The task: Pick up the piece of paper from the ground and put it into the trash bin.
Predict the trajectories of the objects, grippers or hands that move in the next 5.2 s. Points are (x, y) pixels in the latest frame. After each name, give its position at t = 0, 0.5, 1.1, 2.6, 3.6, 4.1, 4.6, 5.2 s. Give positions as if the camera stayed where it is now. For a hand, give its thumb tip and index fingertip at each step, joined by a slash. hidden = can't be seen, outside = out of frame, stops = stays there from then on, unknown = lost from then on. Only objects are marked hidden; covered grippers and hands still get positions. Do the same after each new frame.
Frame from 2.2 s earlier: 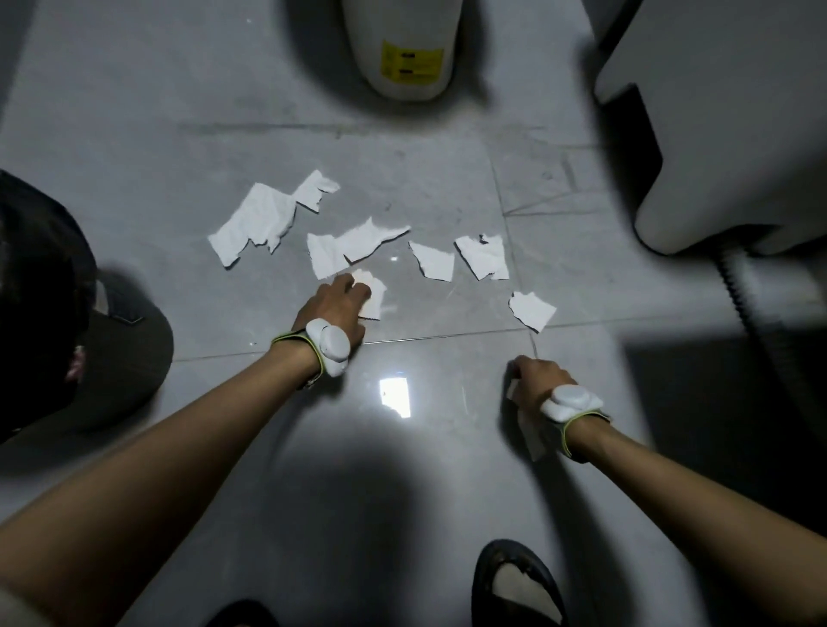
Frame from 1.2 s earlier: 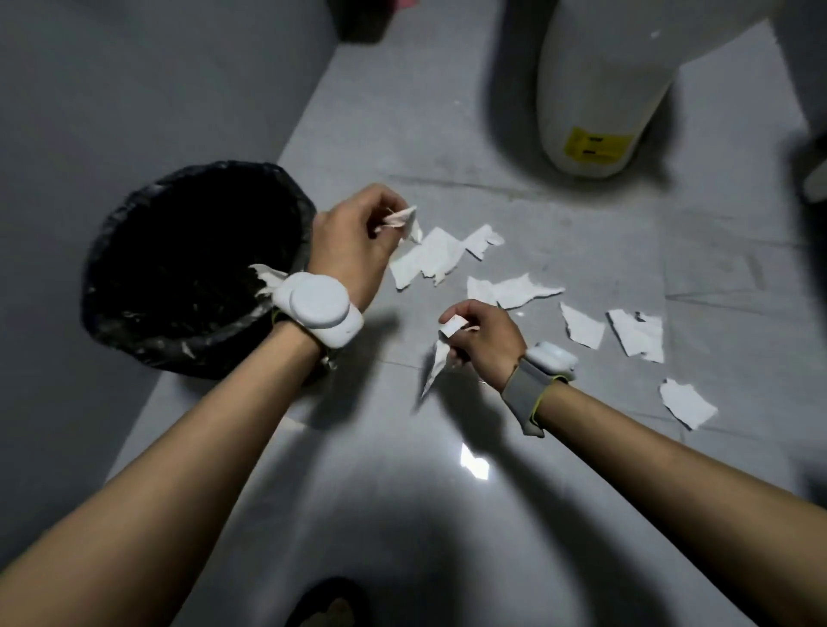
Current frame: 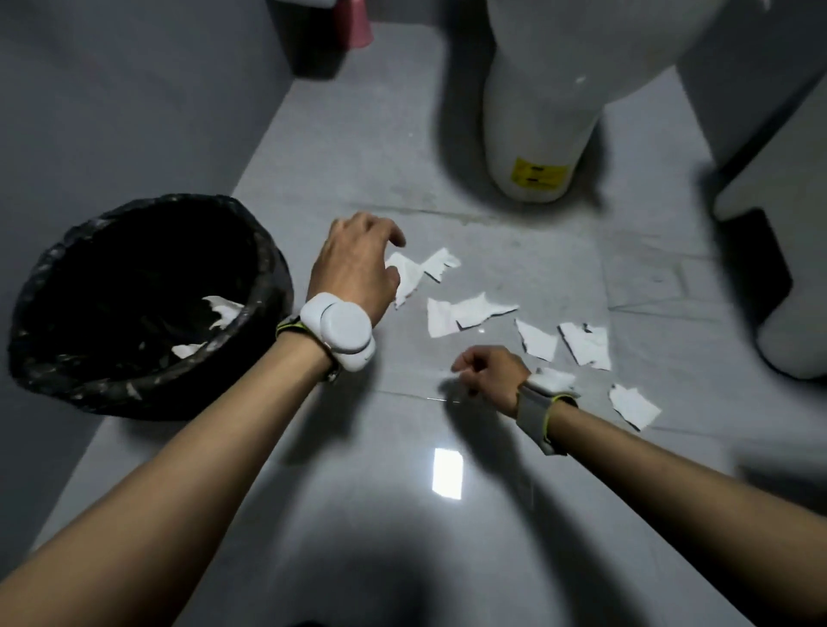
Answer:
pointed white paper scrap: (479, 309) (488, 308) (484, 276) hidden hidden hidden hidden hidden
squarish white paper scrap: (634, 406) (584, 402) (525, 396) hidden hidden hidden hidden hidden
large white paper piece: (404, 275) (404, 275) (404, 275) (404, 275) (410, 284) (351, 153) (193, 303) hidden
oblong white paper scrap: (442, 318) (442, 318) (442, 318) (442, 318) (468, 325) (381, 267) (193, 210) hidden
left hand: (385, 267)/(399, 242) (474, 322)/(474, 297) (479, 289)/(478, 291) (285, 189)/(300, 167) (408, 290)/(403, 292) (331, 177)/(345, 168) (153, 267)/(169, 256) (402, 246)/(411, 226)
right hand: (468, 377)/(461, 377) (598, 405)/(603, 400) (519, 394)/(520, 385) (384, 234)/(376, 225) (465, 330)/(462, 319) (390, 267)/(387, 255) (226, 216)/(211, 197) (484, 328)/(477, 326)

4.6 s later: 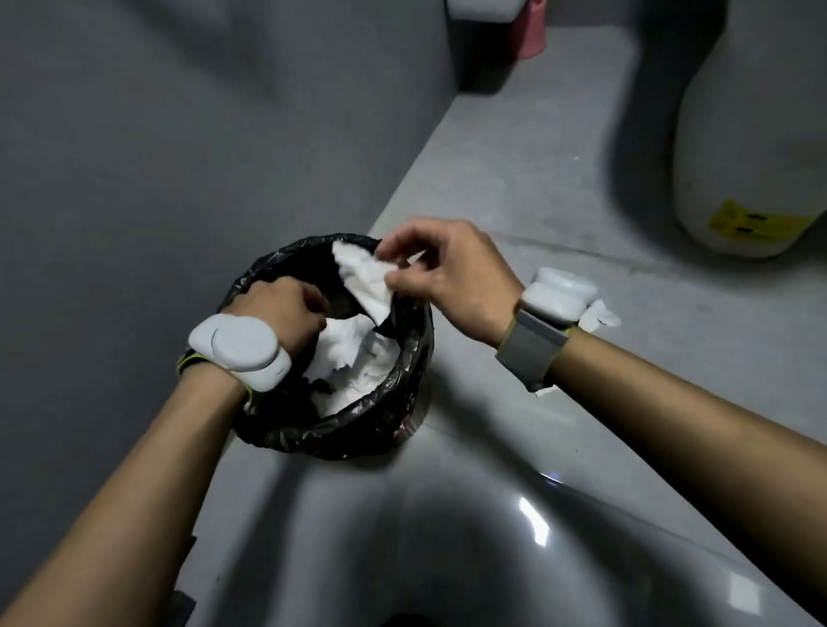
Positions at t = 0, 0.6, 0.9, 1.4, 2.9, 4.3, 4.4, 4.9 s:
small triangular paper scrap: (554, 376) (554, 376) (565, 379) (570, 389) hidden hidden hidden hidden
tapered white paper scrap: (704, 441) (702, 442) (701, 442) (647, 448) hidden hidden hidden hidden
notched white paper scrap: (598, 317) (598, 317) (598, 317) (598, 317) (598, 317) (581, 368) (588, 360) (491, 246)
ragged white paper piece: (813, 473) (813, 473) (813, 473) (813, 473) (813, 473) (662, 444) (661, 434) (542, 344)
left hand: (317, 310)/(331, 297) (567, 316)/(580, 292) (553, 391)/(555, 367) (571, 386)/(569, 389) (594, 291)/(604, 266) (575, 354)/(585, 352) (579, 343)/(590, 345) (480, 229)/(492, 226)
right hand: (392, 280)/(383, 260) (652, 427)/(643, 423) (716, 466)/(715, 439) (657, 442)/(658, 447) (634, 405)/(624, 401) (678, 436)/(664, 443) (674, 430)/(663, 433) (551, 335)/(549, 341)

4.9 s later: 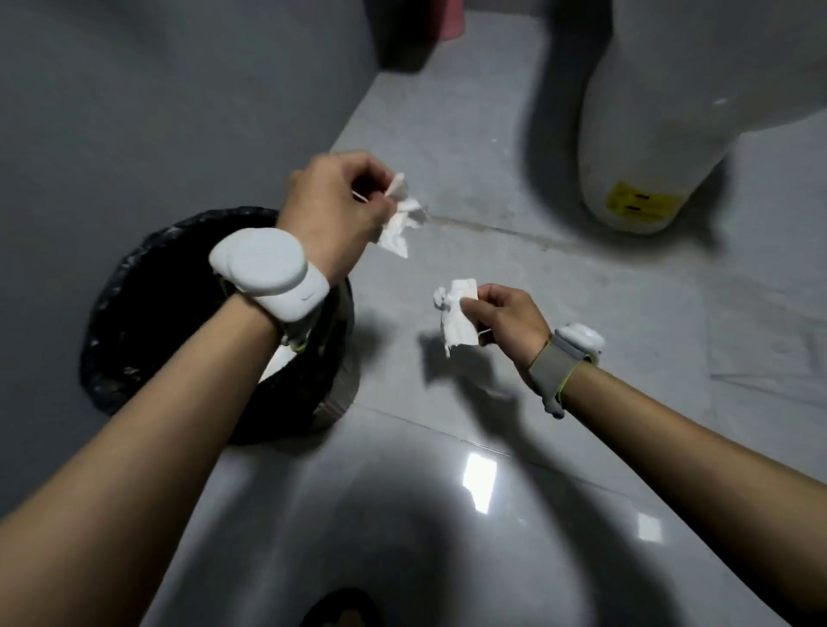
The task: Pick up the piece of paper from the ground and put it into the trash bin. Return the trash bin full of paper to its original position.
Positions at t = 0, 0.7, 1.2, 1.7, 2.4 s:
trash bin with black liner: (213, 330) (213, 330) (286, 327) (414, 180) (403, 70)
left hand: (387, 198)/(398, 194) (157, 271)/(170, 245) (236, 263)/(239, 263) (320, 129)/(331, 134) (356, 127)/(360, 131)
right hand: (466, 305)/(464, 311) (258, 259)/(266, 234) (317, 306)/(328, 324) (433, 151)/(432, 160) (404, 99)/(409, 110)

